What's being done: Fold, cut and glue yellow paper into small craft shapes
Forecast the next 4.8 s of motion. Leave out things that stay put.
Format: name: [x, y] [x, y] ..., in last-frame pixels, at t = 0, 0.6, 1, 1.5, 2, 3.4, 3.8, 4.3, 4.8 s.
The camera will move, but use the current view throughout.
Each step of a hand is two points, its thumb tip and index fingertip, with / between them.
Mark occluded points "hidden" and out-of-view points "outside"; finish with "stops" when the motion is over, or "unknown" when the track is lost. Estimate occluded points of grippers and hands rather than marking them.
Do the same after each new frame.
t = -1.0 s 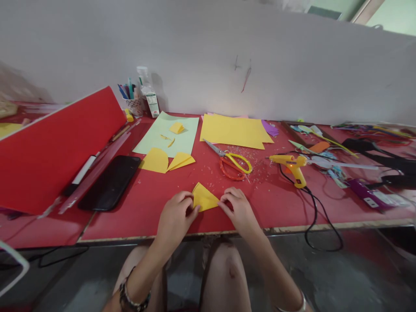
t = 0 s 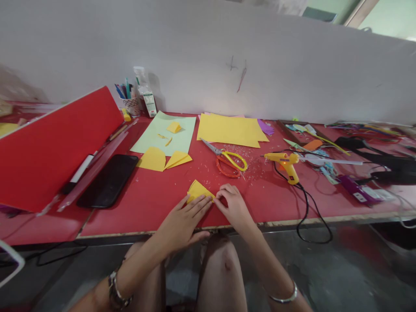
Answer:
folded yellow paper triangle: [199, 192] [201, 193] [201, 193] [199, 197] [206, 194] [209, 204] stops
left hand: [212, 235]/[213, 204] [208, 236]/[212, 203] [205, 234]/[211, 204] [181, 230]/[191, 212] [194, 223]/[198, 205] [197, 213]/[193, 217] [192, 210]/[185, 217] [189, 216]/[202, 209] [189, 237]/[201, 212]
right hand: [216, 197]/[216, 202] [228, 199]/[218, 197] [226, 208]/[210, 205] [223, 208]/[211, 203] [200, 228]/[201, 204] [209, 205]/[217, 213] [208, 201]/[219, 209] [208, 201]/[214, 207] [208, 202]/[213, 206]

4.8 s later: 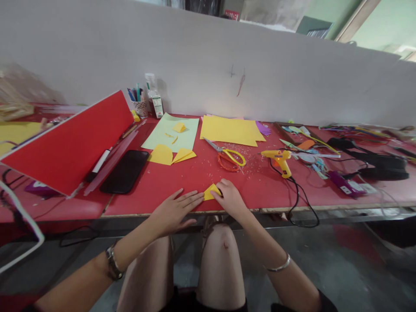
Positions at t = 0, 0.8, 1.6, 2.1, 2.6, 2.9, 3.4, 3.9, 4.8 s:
folded yellow paper triangle: [211, 192] [213, 192] [207, 190] [208, 186] [209, 195] [212, 191] [202, 181] stops
yellow hot glue gun: [280, 159] [280, 159] [280, 159] [280, 159] [280, 159] [280, 159] [280, 158] [277, 157] [236, 173]
left hand: [195, 220]/[205, 200] [195, 220]/[205, 200] [184, 204]/[190, 199] [204, 182]/[211, 173] [202, 194]/[209, 191] [205, 201]/[212, 195] [201, 198]/[204, 182] [200, 203]/[202, 187] [197, 192]/[201, 185]
right hand: [211, 192]/[215, 195] [229, 191]/[228, 187] [211, 195]/[206, 190] [211, 192]/[206, 188] [217, 190]/[209, 192] [250, 185]/[242, 186] [275, 175]/[274, 171] [275, 169]/[279, 164] [236, 184]/[241, 172]

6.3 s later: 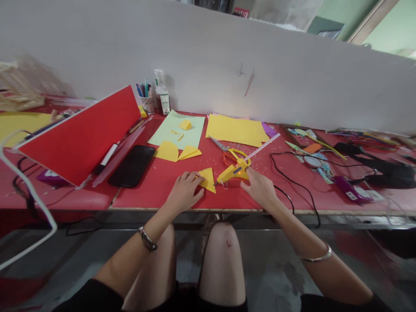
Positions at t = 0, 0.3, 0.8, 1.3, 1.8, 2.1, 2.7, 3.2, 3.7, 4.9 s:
folded yellow paper triangle: [208, 179] [208, 180] [208, 180] [208, 180] [207, 178] [208, 178] [209, 170] [211, 174] [208, 178] [207, 179]
yellow hot glue gun: [237, 172] [234, 168] [231, 161] [230, 158] [239, 155] [275, 156] [279, 162] stops
right hand: [243, 181]/[242, 174] [241, 177]/[241, 170] [239, 172]/[239, 166] [236, 169]/[237, 163] [239, 164]/[246, 159] [275, 166]/[276, 162] [278, 174]/[283, 170] [230, 181]/[215, 177] [223, 182]/[210, 183] [210, 191]/[208, 192]

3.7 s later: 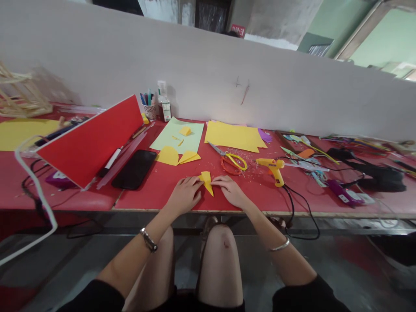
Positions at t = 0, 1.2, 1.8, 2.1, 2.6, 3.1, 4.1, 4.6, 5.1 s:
left hand: [199, 191]/[203, 184] [197, 190]/[203, 186] [197, 190]/[202, 186] [196, 190]/[203, 186] [196, 191]/[202, 187] [204, 191]/[198, 173] [207, 188]/[205, 199] [206, 179]/[201, 190] [201, 180]/[202, 185]
right hand: [221, 184]/[208, 186] [208, 193]/[206, 195] [212, 189]/[207, 191] [211, 189]/[202, 188] [210, 179]/[200, 176] [210, 179]/[205, 171] [211, 174]/[211, 177] [213, 175]/[211, 177] [254, 179]/[251, 183]

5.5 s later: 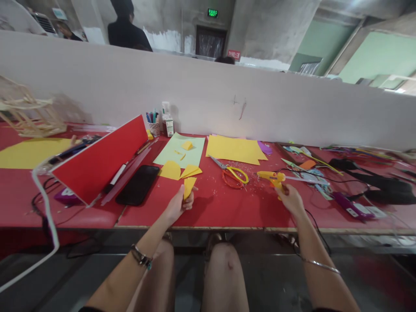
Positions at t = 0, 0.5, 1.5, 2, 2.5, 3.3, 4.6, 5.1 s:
folded yellow paper triangle: [188, 186] [189, 189] [189, 189] [190, 187] [194, 173] [191, 164] [198, 171] [198, 172]
yellow hot glue gun: [274, 179] [283, 176] stops
scissors with yellow and red handles: [229, 172] [229, 172] [226, 169] [229, 171] [242, 172] [235, 183] [235, 187] [233, 188]
left hand: [185, 181]/[196, 191] [187, 186]/[195, 194] [187, 187]/[193, 198] [190, 189]/[189, 201] [201, 178]/[195, 182] [199, 168]/[197, 171] [206, 169]/[204, 187] [205, 172]/[202, 189]
right hand: [273, 186]/[277, 187] [283, 182]/[286, 183] [230, 175]/[228, 173] [230, 178]/[232, 175] [237, 176]/[242, 181] [231, 191]/[243, 192] [229, 197]/[244, 197] [230, 198]/[245, 198]

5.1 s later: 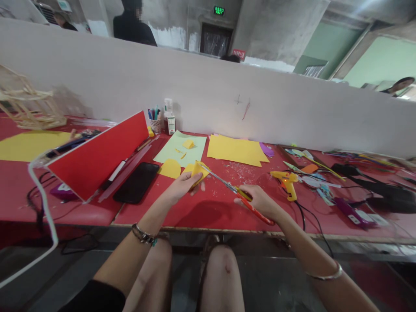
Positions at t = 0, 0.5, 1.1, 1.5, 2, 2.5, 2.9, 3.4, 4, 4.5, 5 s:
folded yellow paper triangle: [200, 172] [199, 175] [198, 176] [198, 176] [197, 181] [199, 176] [197, 180] [196, 182] [195, 183] [193, 182] [184, 167]
left hand: [207, 172]/[203, 190] [206, 176]/[206, 186] [206, 177]/[205, 187] [204, 177]/[206, 187] [206, 180]/[204, 184] [208, 181]/[204, 172] [204, 176]/[203, 175] [203, 176]/[203, 177] [202, 176]/[203, 176] [199, 170]/[199, 176] [188, 157]/[188, 163]
right hand: [232, 200]/[246, 201] [230, 201]/[238, 199] [229, 199]/[240, 202] [230, 202]/[238, 201] [226, 201]/[235, 203] [224, 200]/[232, 203] [224, 202]/[231, 205] [224, 202]/[232, 207] [225, 203]/[236, 209] [225, 204]/[239, 208] [231, 198]/[240, 204]

